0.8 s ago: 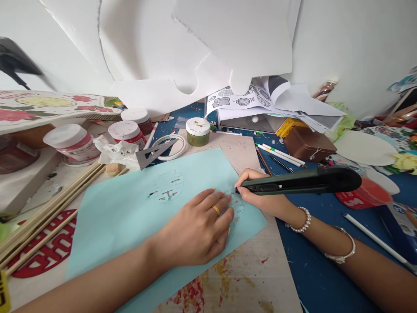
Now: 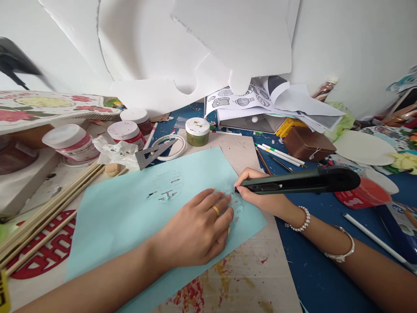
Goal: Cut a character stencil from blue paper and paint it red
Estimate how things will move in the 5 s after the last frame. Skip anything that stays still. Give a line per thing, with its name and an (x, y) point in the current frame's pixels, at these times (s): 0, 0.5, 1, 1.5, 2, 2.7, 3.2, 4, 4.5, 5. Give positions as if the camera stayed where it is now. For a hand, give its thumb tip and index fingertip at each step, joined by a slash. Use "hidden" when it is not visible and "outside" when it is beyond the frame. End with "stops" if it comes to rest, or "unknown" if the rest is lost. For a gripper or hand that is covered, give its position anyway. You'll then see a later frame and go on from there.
dark green utility knife: (296, 183) (296, 182) (291, 174) (285, 178) (282, 178) (283, 174) (283, 172) (288, 183) (288, 183) (293, 178)
left hand: (228, 228)/(232, 216) (228, 227)/(232, 215) (228, 229)/(231, 217) (230, 234)/(232, 222) (229, 233)/(231, 223) (224, 233)/(228, 225) (223, 231)/(228, 225) (222, 230)/(227, 224) (223, 230)/(228, 221) (226, 235)/(228, 225)
right hand: (240, 188)/(237, 189) (240, 189)/(239, 191) (241, 189)/(239, 191) (239, 197)/(235, 194) (237, 199)/(232, 198) (240, 198)/(234, 196) (240, 196)/(237, 195) (236, 191)/(235, 192) (235, 192)/(234, 192) (240, 193)/(240, 193)

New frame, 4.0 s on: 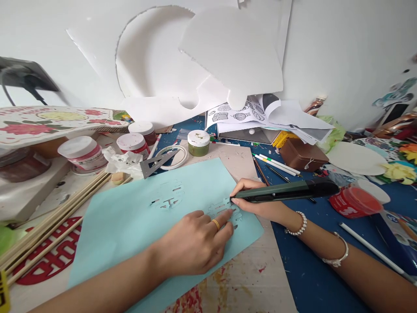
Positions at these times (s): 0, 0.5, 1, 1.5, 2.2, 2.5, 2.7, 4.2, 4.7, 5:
dark green utility knife: (283, 191) (283, 191) (287, 187) (282, 192) (282, 191) (281, 192) (283, 188) (265, 186) (271, 184) (272, 183)
left hand: (221, 237)/(226, 232) (222, 237)/(227, 229) (225, 242)/(227, 232) (225, 242)/(226, 232) (218, 213)/(223, 196) (219, 212)/(223, 203) (218, 211)/(221, 205) (217, 206)/(224, 199) (222, 218)/(231, 213) (220, 219)/(230, 217)
right hand: (235, 199)/(234, 200) (234, 200)/(233, 200) (239, 201)/(239, 201) (234, 202)/(232, 202) (233, 203)/(231, 203) (233, 206)/(231, 205) (237, 205)/(235, 203) (248, 201)/(233, 217) (252, 197)/(241, 220) (253, 198)/(247, 220)

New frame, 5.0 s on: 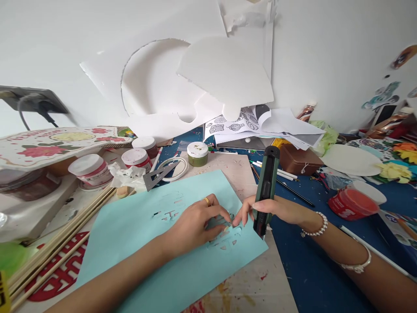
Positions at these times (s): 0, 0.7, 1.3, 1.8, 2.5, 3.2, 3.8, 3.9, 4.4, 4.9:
dark green utility knife: (267, 190) (276, 197) (276, 199) (276, 201) (277, 201) (279, 203) stops
right hand: (249, 205)/(245, 228) (234, 212)/(235, 210) (234, 213)/(233, 211) (235, 214)/(235, 213) (236, 213)/(235, 211) (236, 216)/(237, 215) stops

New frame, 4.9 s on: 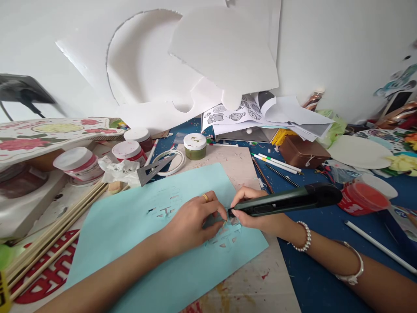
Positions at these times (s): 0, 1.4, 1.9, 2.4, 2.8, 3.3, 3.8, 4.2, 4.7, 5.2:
dark green utility knife: (284, 202) (285, 203) (286, 203) (290, 202) (288, 203) (294, 199) (290, 195) (287, 201) stops
right hand: (236, 213)/(235, 211) (235, 213)/(235, 213) (236, 213)/(236, 213) (238, 208)/(240, 208) (237, 205)/(237, 205) (240, 208)/(241, 209) (243, 211)/(244, 212) (241, 218)/(240, 217) stops

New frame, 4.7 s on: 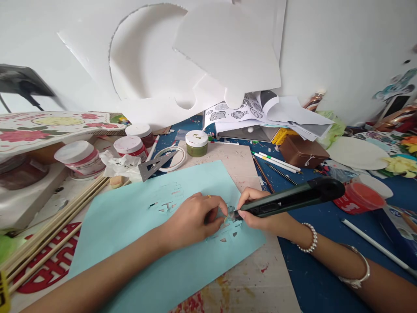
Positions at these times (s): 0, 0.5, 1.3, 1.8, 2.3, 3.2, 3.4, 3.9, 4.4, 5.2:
left hand: (219, 219)/(226, 218) (219, 219)/(226, 218) (219, 219)/(226, 219) (219, 218)/(227, 219) (219, 218)/(226, 219) (220, 219)/(226, 218) (219, 219)/(226, 218) (218, 218)/(226, 218) (219, 219)/(227, 218) (217, 208)/(221, 199)
right hand: (242, 213)/(241, 212) (240, 216)/(239, 213) (240, 214)/(240, 214) (240, 215)/(239, 213) (240, 215)/(240, 214) (247, 220)/(245, 217) (247, 220)/(247, 218) (245, 219)/(244, 216) (246, 220)/(246, 218) (232, 224)/(231, 220)

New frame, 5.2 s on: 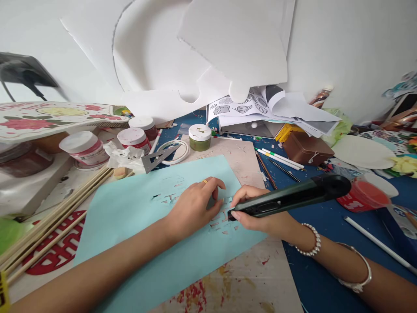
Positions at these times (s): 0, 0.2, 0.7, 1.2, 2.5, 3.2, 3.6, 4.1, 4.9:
dark green utility knife: (289, 198) (284, 209) (282, 203) (282, 205) (290, 210) (293, 210) (292, 204) (285, 209) (292, 208)
right hand: (234, 217)/(233, 213) (230, 225)/(227, 219) (231, 224)/(229, 220) (233, 225)/(228, 224) (236, 223)/(233, 220) (236, 223)/(234, 221) (236, 219)/(234, 214) (232, 227)/(229, 221) (238, 222)/(234, 220)

